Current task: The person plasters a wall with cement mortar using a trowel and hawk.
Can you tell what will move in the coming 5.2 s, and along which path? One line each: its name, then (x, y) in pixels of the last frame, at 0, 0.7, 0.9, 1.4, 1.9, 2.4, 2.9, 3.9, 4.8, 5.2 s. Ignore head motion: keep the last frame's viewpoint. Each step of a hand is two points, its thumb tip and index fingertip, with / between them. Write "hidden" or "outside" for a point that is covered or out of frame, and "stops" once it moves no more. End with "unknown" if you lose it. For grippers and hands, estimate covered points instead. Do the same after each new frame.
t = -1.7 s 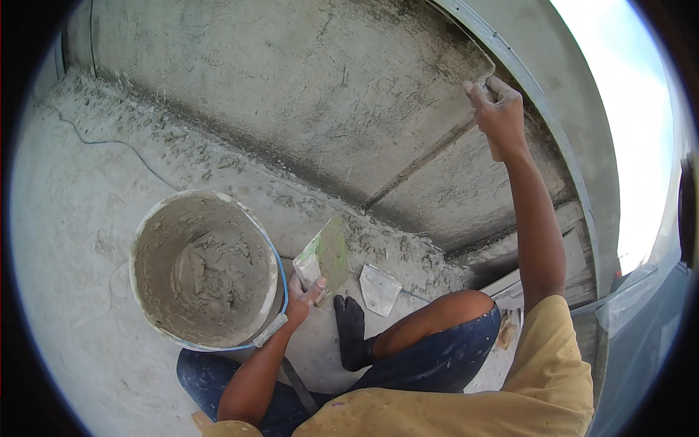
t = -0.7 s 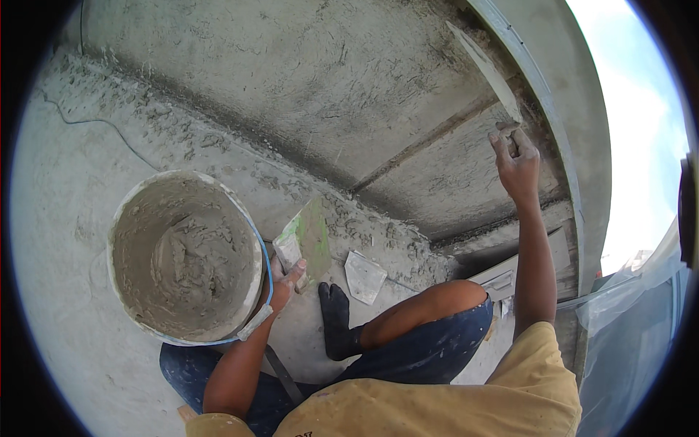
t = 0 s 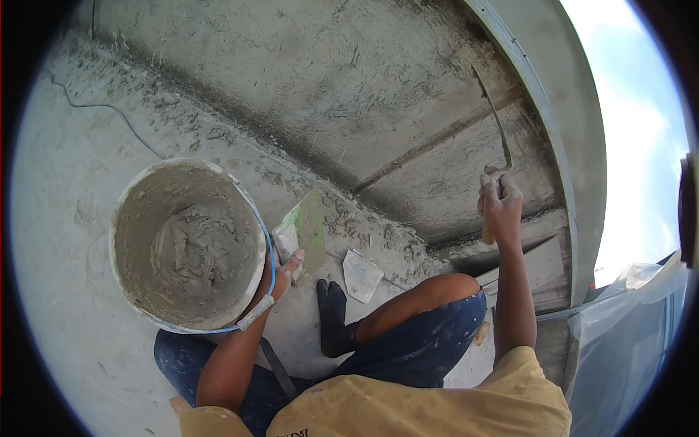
steel trowel with wooden handle: (502, 137) (532, 121) (548, 172) (501, 55) (533, 109) (548, 143) (543, 118) (388, 205) (322, 174) (340, 188)
green mortar-covered hawk: (301, 234) (298, 236) (303, 234) (301, 233) (298, 237) (300, 243) (297, 242) (313, 265) (293, 223) (228, 159)
left hand: (299, 252)/(283, 232) (298, 253)/(281, 233) (301, 252)/(288, 236) (297, 252)/(278, 233) (292, 255)/(276, 238) (295, 256)/(287, 243) (294, 254)/(285, 241) (291, 257)/(292, 240) (270, 214)/(280, 195) (168, 194)/(182, 146)
right hand: (489, 169)/(487, 181) (513, 151)/(511, 164) (524, 200)/(521, 210) (488, 88)/(494, 95) (521, 143)/(526, 147) (534, 171)/(534, 184) (529, 149)/(532, 158) (410, 241)/(407, 250) (348, 226)/(345, 203) (358, 230)/(359, 209)

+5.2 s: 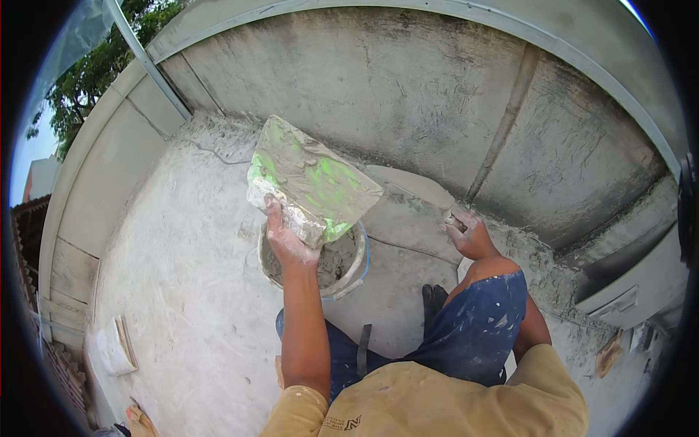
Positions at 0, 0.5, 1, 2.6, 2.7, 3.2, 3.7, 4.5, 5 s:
steel trowel with wooden handle: (424, 194) (407, 183) (397, 204) (474, 30) (468, 31) (449, 13) (390, 184) (349, 260) (358, 268)
green mortar-covered hawk: (309, 182) (318, 199) (320, 199) (255, 236) (256, 236) (253, 240) (251, 235) (276, 219) (281, 216)
left hand: (274, 199)/(287, 180) (285, 230)/(284, 204) (296, 224)/(296, 200) (225, 257)/(232, 254) (225, 257)/(232, 254) (225, 256)/(233, 251) (224, 248)/(233, 237) (260, 224)/(271, 222) (269, 220)/(278, 215)
right hand: (444, 229)/(445, 211) (442, 196)/(439, 175) (436, 206)/(428, 186) (491, 80)/(497, 77) (485, 78)/(492, 76) (458, 79)/(465, 75) (424, 214)/(420, 196) (384, 272)/(385, 263) (389, 271)/(388, 264)

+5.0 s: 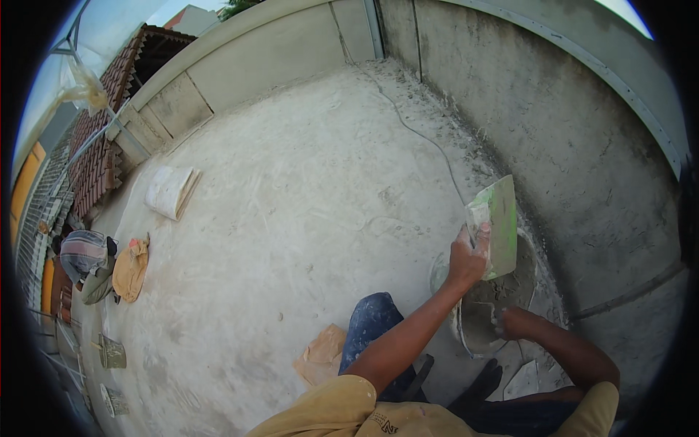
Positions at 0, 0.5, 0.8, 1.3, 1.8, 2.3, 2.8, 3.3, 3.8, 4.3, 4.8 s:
steel trowel with wooden handle: (479, 309) (479, 314) (486, 305) (489, 254) (495, 251) (506, 236) (505, 234) (487, 278) (489, 278) (507, 239) (509, 238)
green mortar-covered hawk: (494, 228) (502, 227) (466, 209) (396, 236) (454, 246) (412, 234) (432, 270) (425, 277) (435, 281) (429, 238) (444, 230)
left hand: (487, 225)/(483, 222) (498, 222)/(490, 219) (449, 197)/(451, 199) (363, 226)/(376, 216) (420, 228)/(436, 216) (375, 218)/(392, 206) (398, 256)/(415, 243) (387, 262)/(403, 244) (401, 262)/(419, 245) (414, 262)/(415, 234) (435, 258)/(436, 228)
right hand: (503, 331)/(504, 323) (494, 342)/(500, 339) (510, 338)/(511, 336) (503, 298)/(502, 298) (495, 300)/(499, 284) (517, 296)/(514, 283) (528, 280)/(524, 278) (525, 297)/(516, 309) (526, 299)/(517, 310) (525, 292)/(527, 271) (524, 298)/(523, 281)

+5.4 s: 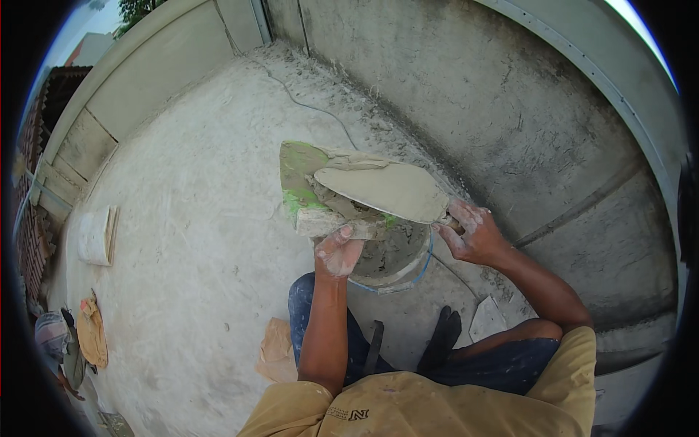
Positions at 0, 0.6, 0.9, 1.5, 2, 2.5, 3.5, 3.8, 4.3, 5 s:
steel trowel with wooden handle: (408, 192) (462, 112) (553, 88) (560, 53) (547, 40) (569, 60) (584, 76) (618, 150) (610, 106) (439, 188)
green mortar-covered hawk: (331, 192) (360, 176) (357, 181) (349, 186) (347, 187) (346, 187) (343, 188) (344, 187) (345, 186) (387, 211)
left hand: (347, 230)/(341, 191) (348, 205)/(352, 178) (345, 199)/(344, 185) (338, 202)/(336, 190) (337, 202)/(333, 190) (335, 202)/(332, 191) (332, 203)/(330, 192) (332, 203)/(330, 191) (333, 201)/(329, 188) (357, 201)/(368, 189)
right hand: (441, 231)/(446, 209) (477, 157)/(489, 141) (551, 133)/(565, 123) (558, 98)/(571, 107) (549, 83)/(562, 88) (572, 107)/(579, 112) (586, 115)/(591, 130) (607, 194)/(609, 203) (604, 144)/(607, 158) (486, 208)/(482, 227)

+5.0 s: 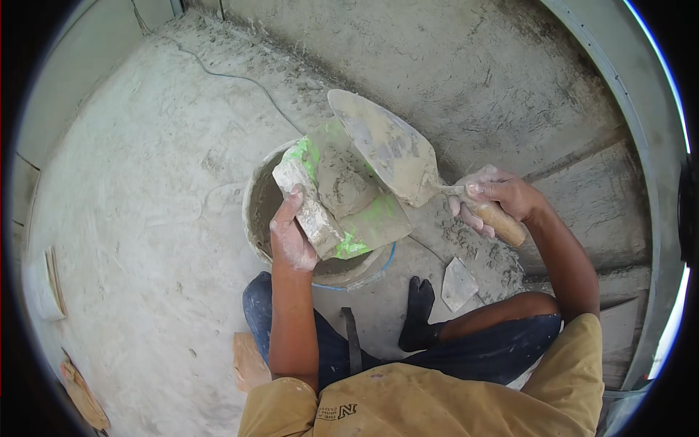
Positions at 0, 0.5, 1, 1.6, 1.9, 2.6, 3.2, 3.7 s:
steel trowel with wooden handle: (405, 162) (418, 171) (384, 174) (378, 182) (379, 183) (535, 96) (578, 52) (584, 82)
green mortar-covered hawk: (340, 194) (267, 221) (280, 218) (279, 228) (271, 227) (301, 222) (313, 212) (309, 214)
left hand: (300, 190)/(310, 168) (223, 248)/(228, 206) (286, 265)/(266, 213) (316, 284)/(299, 224) (301, 287)/(292, 237) (301, 261)/(292, 220) (309, 249)/(299, 217) (306, 250)/(297, 220)
right hand: (470, 186)/(462, 206) (456, 202)/(453, 209) (435, 231)/(431, 198) (431, 214)/(429, 192) (433, 210)/(432, 183) (536, 144)/(549, 127) (569, 88)/(585, 80) (576, 121)/(583, 119)

